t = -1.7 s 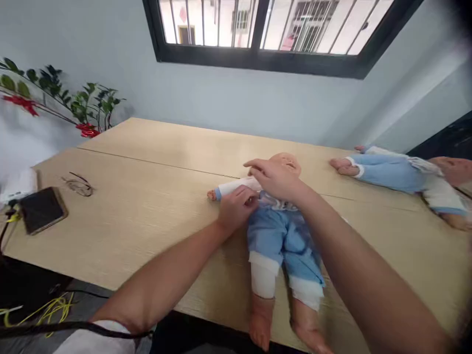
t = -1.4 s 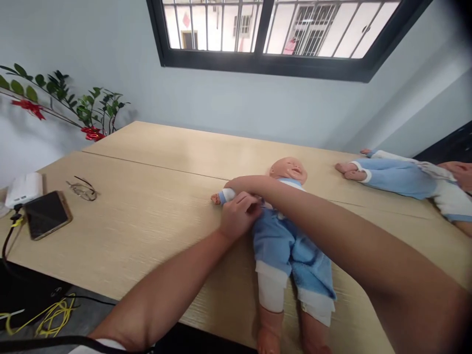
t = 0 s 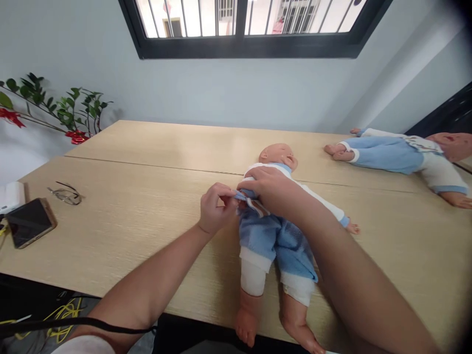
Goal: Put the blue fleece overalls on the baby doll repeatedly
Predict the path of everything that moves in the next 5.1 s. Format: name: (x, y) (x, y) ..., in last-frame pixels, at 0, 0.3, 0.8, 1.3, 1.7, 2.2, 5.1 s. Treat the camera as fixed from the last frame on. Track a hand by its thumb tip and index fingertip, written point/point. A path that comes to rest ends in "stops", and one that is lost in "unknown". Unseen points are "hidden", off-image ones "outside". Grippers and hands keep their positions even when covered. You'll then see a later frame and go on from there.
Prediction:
blue fleece overalls: (276, 239) (273, 236) (274, 235) (270, 234) (269, 233) (269, 233) (274, 229)
left hand: (234, 194)/(232, 195) (231, 187)/(228, 186) (234, 188)/(232, 187) (223, 184)/(223, 183) (228, 198)/(227, 193) (230, 191)/(226, 190) (209, 177)/(216, 170)
right hand: (253, 195)/(244, 197) (248, 192)/(243, 202) (247, 183)/(250, 188) (243, 184)/(250, 192) (243, 182)/(248, 190) (241, 183)/(250, 193) (263, 163)/(269, 169)

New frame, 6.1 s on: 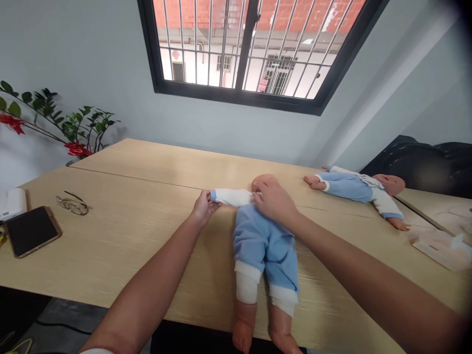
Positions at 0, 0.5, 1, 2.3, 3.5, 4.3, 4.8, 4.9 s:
left hand: (212, 190)/(216, 194) (215, 196)/(216, 197) (248, 199)/(255, 199) (278, 221)/(278, 214) (279, 204)/(283, 202) (281, 207)/(288, 205) (281, 210)/(287, 212) (282, 211)/(288, 213)
right hand: (255, 193)/(254, 192) (255, 202)/(250, 198) (273, 209)/(266, 205) (291, 222)/(290, 222) (291, 223)/(289, 222) (306, 238)/(308, 230) (322, 221)/(332, 206) (318, 215)/(339, 198)

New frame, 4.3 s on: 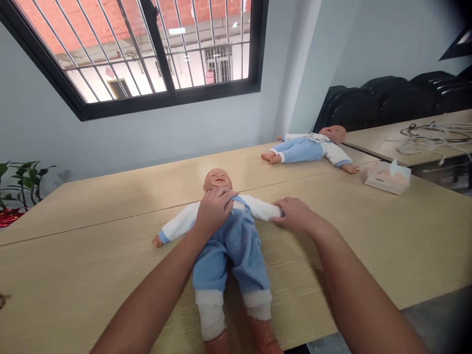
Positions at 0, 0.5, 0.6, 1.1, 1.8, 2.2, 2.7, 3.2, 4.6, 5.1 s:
baby doll in white top: (227, 226) (227, 226) (227, 226) (227, 226) (227, 228) (226, 228) (226, 230) (227, 233) (226, 244) (224, 238)
blue fleece overalls: (229, 246) (230, 246) (230, 246) (230, 246) (229, 250) (228, 249) (228, 252) (229, 255) (224, 272) (220, 262)
left hand: (229, 199)/(237, 193) (231, 202)/(237, 202) (232, 203)/(238, 203) (229, 199)/(235, 197) (232, 201)/(227, 195) (225, 197)/(221, 200) (238, 217)/(237, 202) (246, 223)/(243, 216) (244, 246)/(251, 237) (219, 195)/(217, 183)
right hand: (269, 218)/(270, 208) (272, 197)/(276, 179) (265, 193)/(277, 169) (246, 210)/(236, 200) (233, 209)/(235, 206) (241, 203)/(242, 209) (242, 199)/(245, 205) (250, 196)/(251, 203) (253, 199)/(254, 205) (244, 210)/(243, 209)

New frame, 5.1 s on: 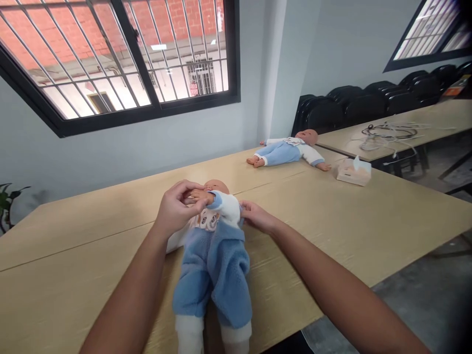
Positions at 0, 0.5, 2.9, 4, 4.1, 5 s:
baby doll in white top: (215, 241) (218, 241) (222, 243) (222, 240) (223, 240) (220, 251)
blue fleece overalls: (214, 265) hidden hidden (219, 265) (218, 265) (221, 257)
left hand: (207, 201)/(205, 189) (210, 202)/(207, 192) (256, 247)/(266, 237) (244, 236)/(251, 224) (248, 242)/(256, 233) (184, 324)/(186, 315)

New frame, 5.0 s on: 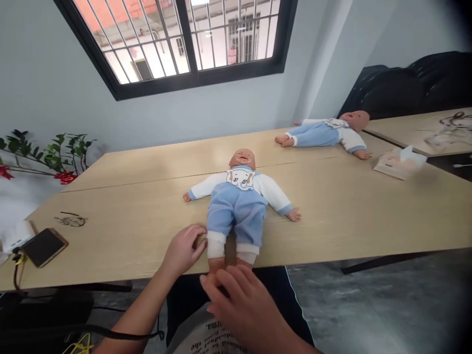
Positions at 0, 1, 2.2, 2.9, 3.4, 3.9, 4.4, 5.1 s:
baby doll in white top: (238, 197) (236, 199) (237, 194) (241, 189) (245, 185) (243, 179) (244, 183) (243, 185)
blue fleece overalls: (237, 207) (235, 208) (233, 208) (241, 202) (246, 199) (247, 198) (247, 201) (248, 202)
left hand: (204, 240)/(206, 235) (203, 246)/(205, 250) (232, 277)/(234, 267) (243, 233)/(242, 219) (213, 184)/(212, 175) (234, 208)/(244, 193) (223, 177)/(224, 166) (227, 180)/(229, 169)
right hand: (216, 294)/(205, 277) (210, 274)/(205, 263) (241, 261)/(237, 262) (271, 192)/(276, 179) (273, 174)/(273, 164) (255, 189)/(246, 186) (259, 175)/(254, 166) (259, 172)/(255, 167)

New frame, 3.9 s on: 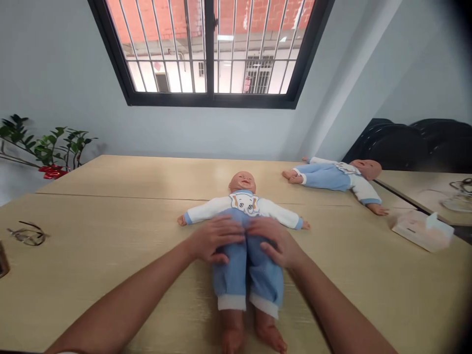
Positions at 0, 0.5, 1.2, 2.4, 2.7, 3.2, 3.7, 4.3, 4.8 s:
left hand: (230, 264)/(244, 241) (221, 213)/(225, 199) (225, 216)/(229, 202) (233, 290)/(245, 271) (225, 245)/(241, 237) (218, 218)/(227, 205) (221, 221)/(220, 213) (222, 214)/(225, 212) (227, 217)/(213, 224)
right hand: (259, 242)/(248, 233) (263, 217)/(258, 204) (262, 212)/(258, 204) (256, 253)/(255, 259) (255, 243)/(251, 249) (268, 220)/(264, 205) (268, 216)/(265, 216) (267, 223)/(264, 214) (268, 224)/(265, 212)

